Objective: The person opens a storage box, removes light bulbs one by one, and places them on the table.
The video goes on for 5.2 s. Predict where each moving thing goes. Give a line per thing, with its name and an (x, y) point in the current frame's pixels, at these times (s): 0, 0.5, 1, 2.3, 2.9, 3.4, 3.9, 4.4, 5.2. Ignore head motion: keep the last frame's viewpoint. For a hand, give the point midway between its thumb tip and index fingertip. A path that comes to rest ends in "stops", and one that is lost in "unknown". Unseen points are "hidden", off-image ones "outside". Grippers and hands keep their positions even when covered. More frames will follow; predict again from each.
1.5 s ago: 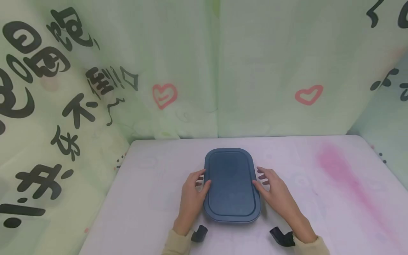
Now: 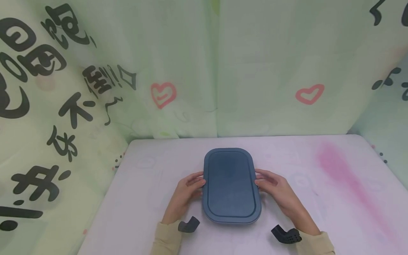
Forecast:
dark blue box lid: (231, 185) (231, 185) (231, 184) (229, 181) (222, 181) (215, 181) (206, 182) (198, 184) (185, 186)
left hand: (210, 175) (210, 175) (210, 175) (209, 173) (202, 172) (195, 174) (187, 174) (180, 176) (169, 180)
right hand: (259, 174) (259, 174) (259, 174) (259, 171) (251, 171) (244, 172) (237, 173) (228, 175) (214, 177)

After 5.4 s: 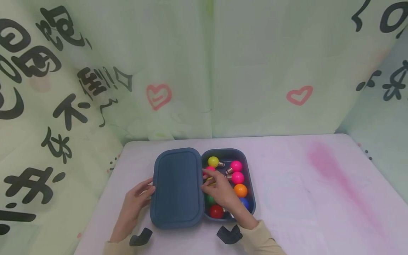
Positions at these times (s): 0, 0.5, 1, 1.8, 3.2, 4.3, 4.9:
dark blue box lid: (178, 187) (170, 188) (164, 189) (160, 191) (158, 196) stops
left hand: (162, 181) (154, 181) (149, 183) (145, 185) (145, 189) (155, 185) (175, 184)
right hand: (207, 177) (199, 179) (193, 179) (187, 181) (184, 190) (189, 183) (203, 181)

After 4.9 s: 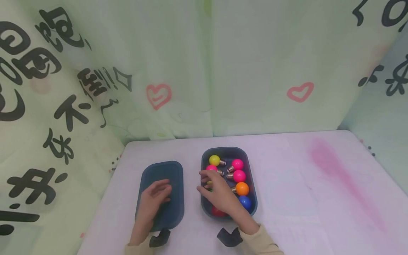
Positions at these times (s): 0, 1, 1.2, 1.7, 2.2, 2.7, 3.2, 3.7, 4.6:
left hand: (176, 183) (204, 180) (206, 180) stops
right hand: (204, 180) (224, 178) (227, 178) (228, 177) (228, 172) (224, 166) (223, 160) stops

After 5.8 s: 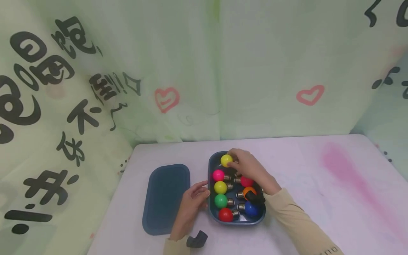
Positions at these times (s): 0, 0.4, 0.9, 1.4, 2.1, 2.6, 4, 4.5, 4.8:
yellow light bulb: (227, 161) (235, 159) (250, 156) (260, 155) (264, 159) (264, 160) hidden (265, 160) (265, 160)
right hand: (232, 160) (240, 159) (255, 156) (265, 155) (268, 158) (268, 159) (248, 156) (236, 162) (232, 164)

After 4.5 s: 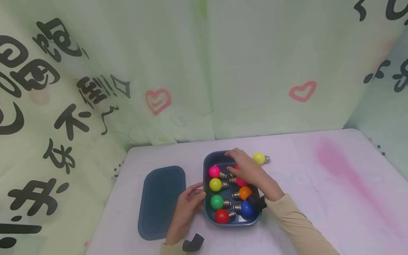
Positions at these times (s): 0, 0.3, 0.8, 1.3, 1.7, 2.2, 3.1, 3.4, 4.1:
pink light bulb: (215, 172) (215, 172) (215, 172) (215, 171) (214, 172) (215, 171) (221, 166) (226, 166) (243, 163)
right hand: (231, 162) (227, 164) (222, 167) (220, 168) (219, 168) (219, 169) (227, 164) (233, 165) (249, 163)

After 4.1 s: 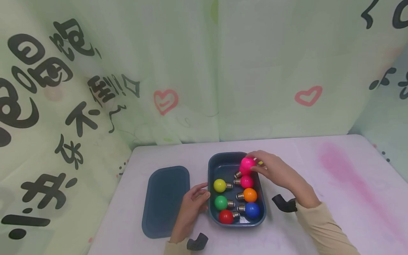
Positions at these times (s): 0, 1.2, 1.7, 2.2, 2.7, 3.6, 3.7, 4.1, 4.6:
pink light bulb: (249, 164) (265, 169) stops
right hand: (254, 164) (269, 169) (270, 173) (270, 173) (270, 172) (261, 168) (259, 168) (252, 171) (242, 173)

